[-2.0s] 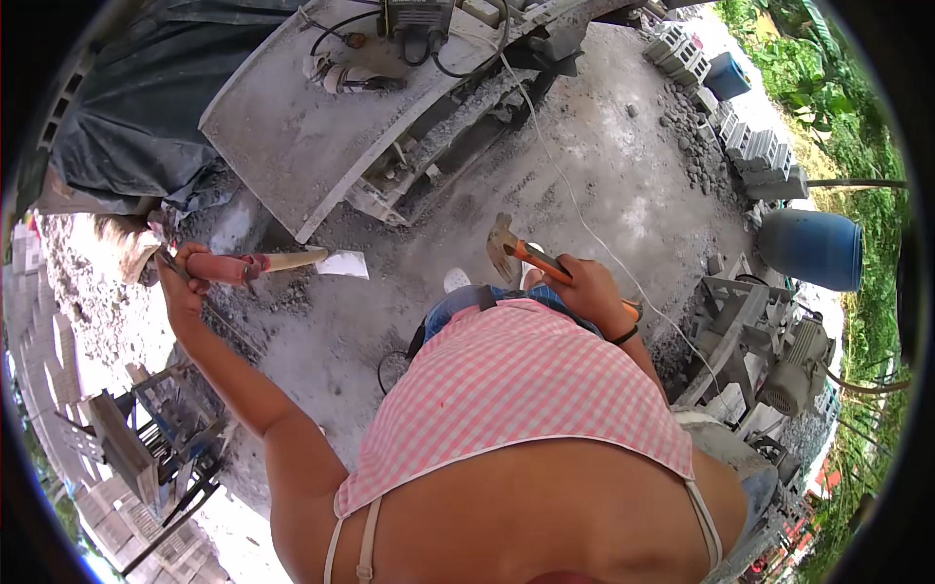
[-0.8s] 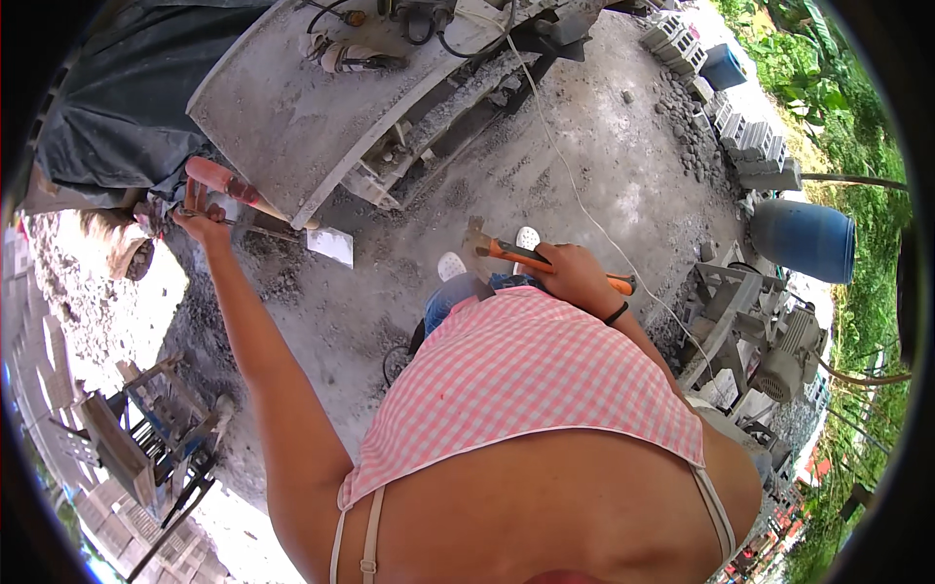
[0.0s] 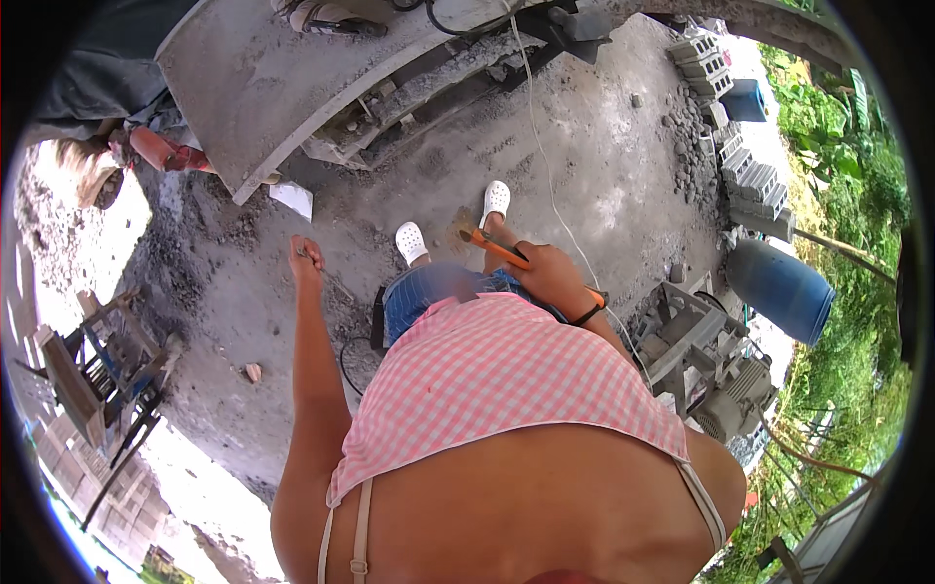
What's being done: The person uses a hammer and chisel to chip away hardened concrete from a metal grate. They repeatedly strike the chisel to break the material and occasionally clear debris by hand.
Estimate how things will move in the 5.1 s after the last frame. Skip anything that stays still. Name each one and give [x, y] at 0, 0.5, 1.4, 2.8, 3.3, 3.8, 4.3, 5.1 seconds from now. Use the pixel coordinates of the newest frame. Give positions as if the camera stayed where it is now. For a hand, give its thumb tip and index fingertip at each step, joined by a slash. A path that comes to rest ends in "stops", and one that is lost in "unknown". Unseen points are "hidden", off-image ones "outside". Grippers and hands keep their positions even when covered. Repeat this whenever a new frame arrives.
claw hammer with orange and black handle: [514, 257] [550, 187] hidden [514, 157] [538, 167] [547, 164] stops
flat steel chisel: [305, 253] [428, 225] [459, 125] [503, 117] [509, 108] [511, 92] [517, 93] [526, 98]
left hand: [295, 234]/[307, 253] [458, 191]/[458, 207] [472, 99]/[468, 114] [509, 110]/[503, 113] [522, 107]/[514, 112] [512, 78]/[516, 91] [523, 77]/[519, 92] [534, 83]/[532, 98]
right hand: [507, 266]/[520, 259] [534, 189]/[547, 198] [468, 123]/[471, 121] [506, 161]/[506, 168] [520, 170]/[525, 175] [523, 162]/[537, 166] [528, 160]/[542, 150] [533, 170]/[551, 155]

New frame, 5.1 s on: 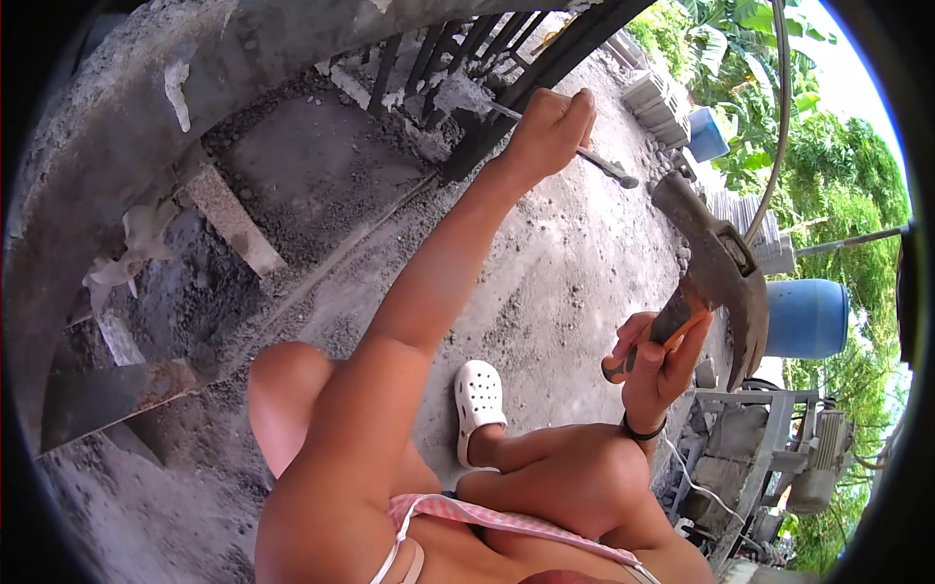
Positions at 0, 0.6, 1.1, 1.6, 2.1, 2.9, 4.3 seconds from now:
claw hammer with orange and black handle: [681, 311] [658, 282] [717, 378] [625, 255] [688, 286] [697, 312] [723, 361]
flat steel chisel: [558, 140] [555, 130] [553, 124] [523, 108] [530, 119] [559, 117] [543, 120]
left hand: [584, 86]/[569, 139] [572, 75]/[559, 130] [567, 68]/[556, 123] [537, 51]/[532, 104] [536, 63]/[538, 120] [562, 54]/[575, 117] [544, 59]/[555, 118]
right hand: [646, 349]/[689, 290] [635, 324]/[656, 282] [654, 350]/[656, 327] [609, 286]/[606, 272] [655, 313]/[710, 274] [660, 341]/[729, 307] [670, 361]/[703, 329]

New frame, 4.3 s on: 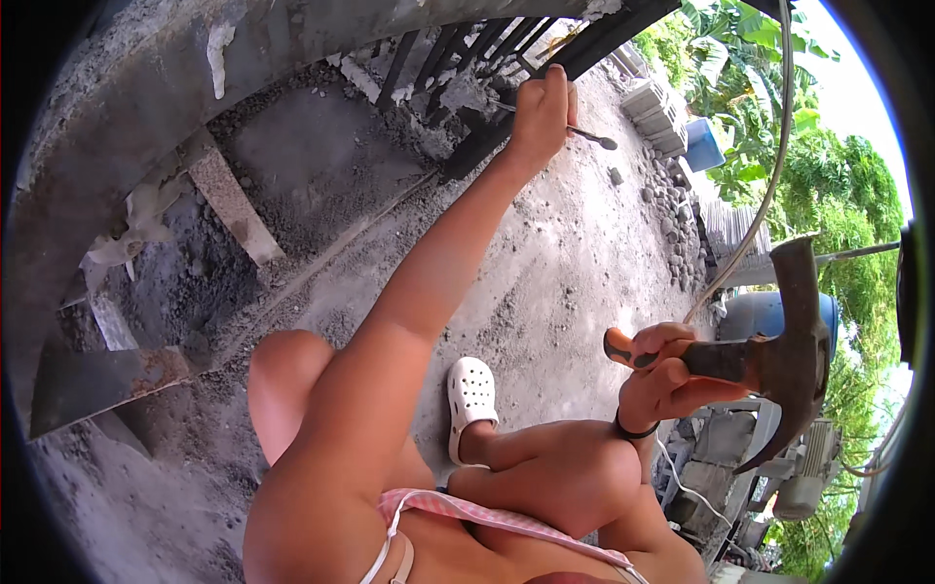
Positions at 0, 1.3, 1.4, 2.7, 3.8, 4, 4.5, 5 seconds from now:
claw hammer with orange and black handle: [719, 361] [680, 311] [699, 327] [710, 356] [711, 330] [677, 281] [714, 318] [619, 216]
flat steel chisel: [552, 124] [551, 141] [550, 134] [554, 136] [551, 107] [542, 95] [538, 83] [527, 94]
left hand: [557, 66]/[563, 123] [563, 81]/[561, 136] [560, 82]/[559, 136] [553, 73]/[555, 132] [570, 50]/[559, 103] [557, 39]/[551, 91] [542, 25]/[551, 72] [534, 39]/[546, 72]
right hand: [668, 360]/[700, 330] [642, 327]/[645, 313] [656, 341]/[658, 324] [657, 349]/[665, 337] [642, 316]/[681, 279] [642, 309]/[712, 272] [638, 292]/[704, 264] [609, 253]/[657, 212]

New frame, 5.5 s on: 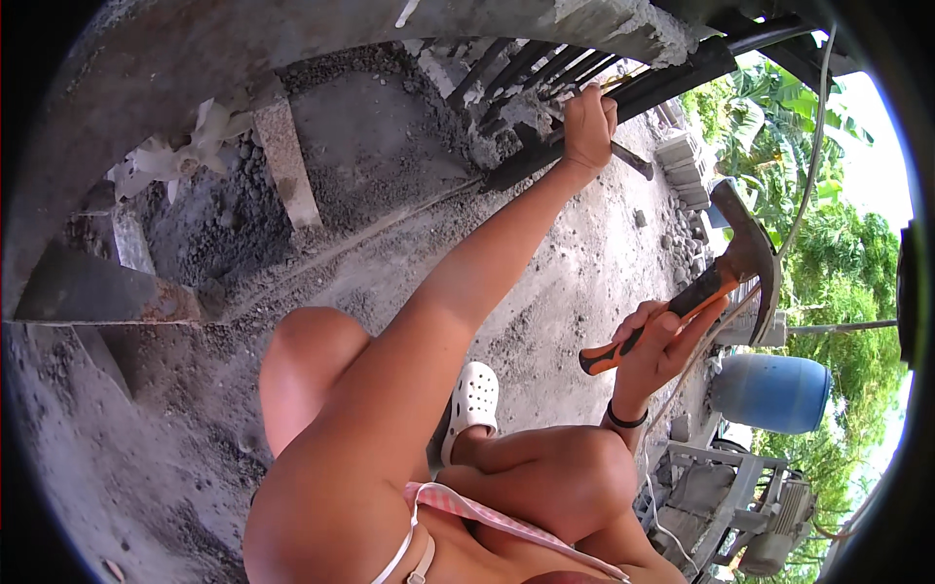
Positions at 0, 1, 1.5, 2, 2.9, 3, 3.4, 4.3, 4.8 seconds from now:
claw hammer with orange and black handle: [692, 296] [695, 305] [641, 232] [746, 274] [697, 240] [698, 233] [696, 238] [695, 319] [698, 328]
flat steel chisel: [600, 140] [615, 130] [591, 109] [606, 112] [614, 110] [612, 110] [602, 106] [618, 155] [618, 191]
left hand: [596, 86]/[596, 123] [611, 75]/[612, 107] [584, 50]/[595, 96] [592, 54]/[608, 98] [597, 57]/[609, 93] [591, 53]/[606, 89] [581, 55]/[597, 83] [623, 103]/[615, 132] [651, 154]/[630, 181]
right hand: [670, 321]/[720, 295] [676, 327]/[729, 303] [634, 272]/[675, 231] [702, 297]/[774, 278] [685, 259]/[733, 234] [690, 256]/[739, 234] [677, 260]/[723, 229] [661, 334]/[712, 302] [663, 346]/[703, 313]

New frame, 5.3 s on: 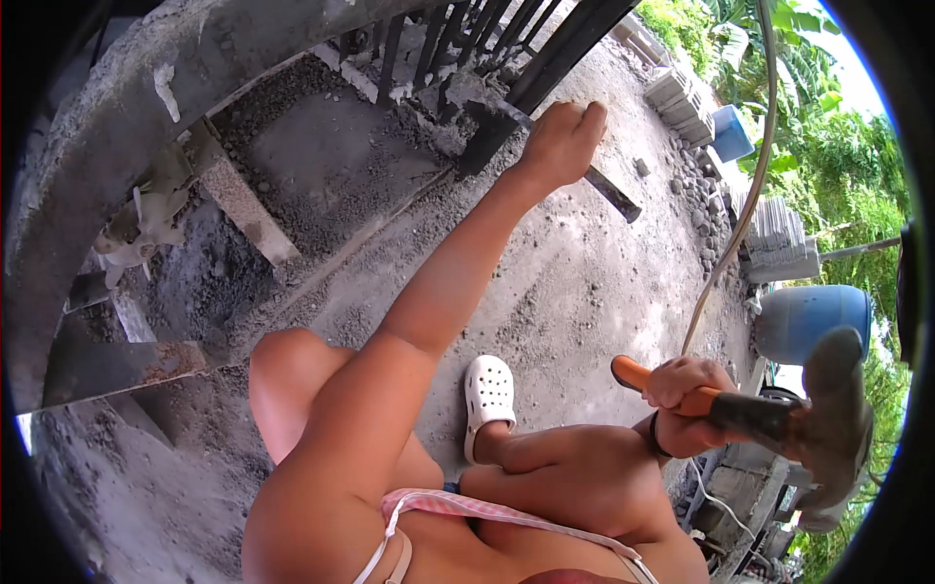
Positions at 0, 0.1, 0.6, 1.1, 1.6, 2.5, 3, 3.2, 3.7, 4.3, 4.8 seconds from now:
claw hammer with orange and black handle: [742, 413] [782, 469] [790, 382] [723, 212] [737, 310] [698, 275] [724, 345] [636, 243] [669, 315] [647, 272] [694, 304]
flat steel chisel: [571, 158] [579, 151] [582, 162] [606, 148] [584, 138] [606, 131] [605, 157] [584, 142] [596, 159] [583, 132] [586, 141]
left hand: [609, 111]/[586, 145] [608, 102]/[589, 144] [614, 113]/[585, 147] [623, 90]/[603, 129] [600, 110]/[596, 108] [624, 88]/[606, 108] [633, 115]/[604, 135] [623, 111]/[593, 134] [631, 112]/[600, 140] [620, 96]/[586, 121] [613, 99]/[582, 127]
right hand: [716, 432]/[694, 406] [760, 510]/[729, 458] [787, 411]/[806, 365] [720, 244]/[737, 201] [723, 315]/[706, 301] [688, 290]/[692, 276] [709, 341]/[677, 327] [630, 282]/[641, 259] [685, 328]/[640, 337] [641, 300]/[630, 311] [682, 311]/[667, 301]

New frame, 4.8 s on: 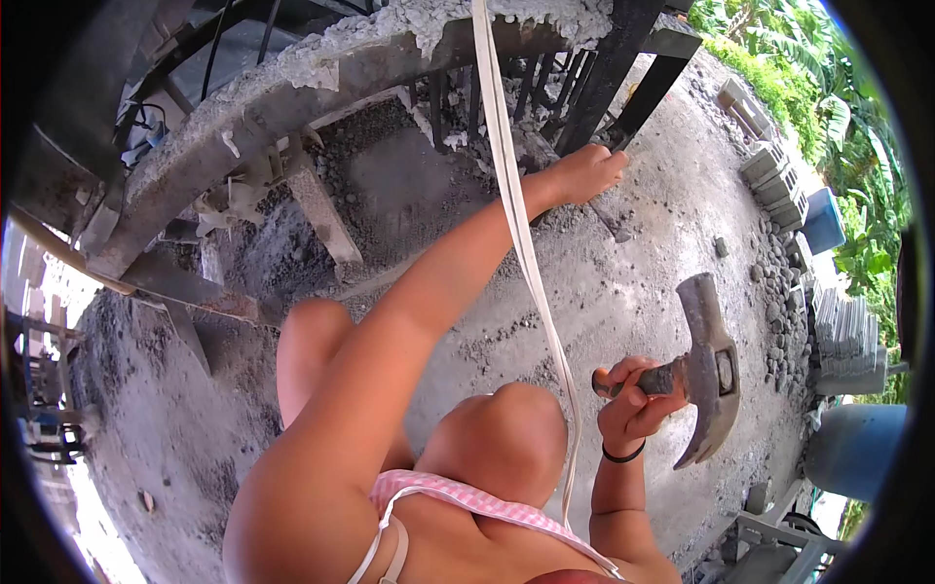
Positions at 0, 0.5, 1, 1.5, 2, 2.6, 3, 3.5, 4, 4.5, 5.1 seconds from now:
claw hammer with orange and black handle: [660, 380] [674, 414] [648, 386] [618, 307] [644, 326] [629, 295] [647, 288] [685, 316] [702, 415] [664, 321] [675, 331]
flat steel chisel: [592, 197] [589, 193] [598, 189] [580, 170] [542, 203] [551, 207] [574, 205] [594, 186] [588, 193] [602, 178] [587, 192]
left hand: [623, 154]/[589, 183] [624, 157]/[591, 182] [630, 146]/[598, 170] [613, 127]/[584, 157] [521, 132]/[531, 174] [566, 171]/[547, 196] [596, 167]/[577, 191] [634, 150]/[602, 167] [634, 168]/[599, 185] [637, 148]/[605, 161] [622, 157]/[593, 176]
right hand: [640, 383]/[633, 370] [638, 422]/[650, 393] [628, 383]/[608, 362] [607, 337]/[633, 305] [629, 352]/[668, 315] [621, 320]/[651, 280] [632, 320]/[669, 278] [664, 349]/[719, 319] [675, 393]/[651, 383] [643, 344]/[655, 324] [651, 350]/[701, 327]

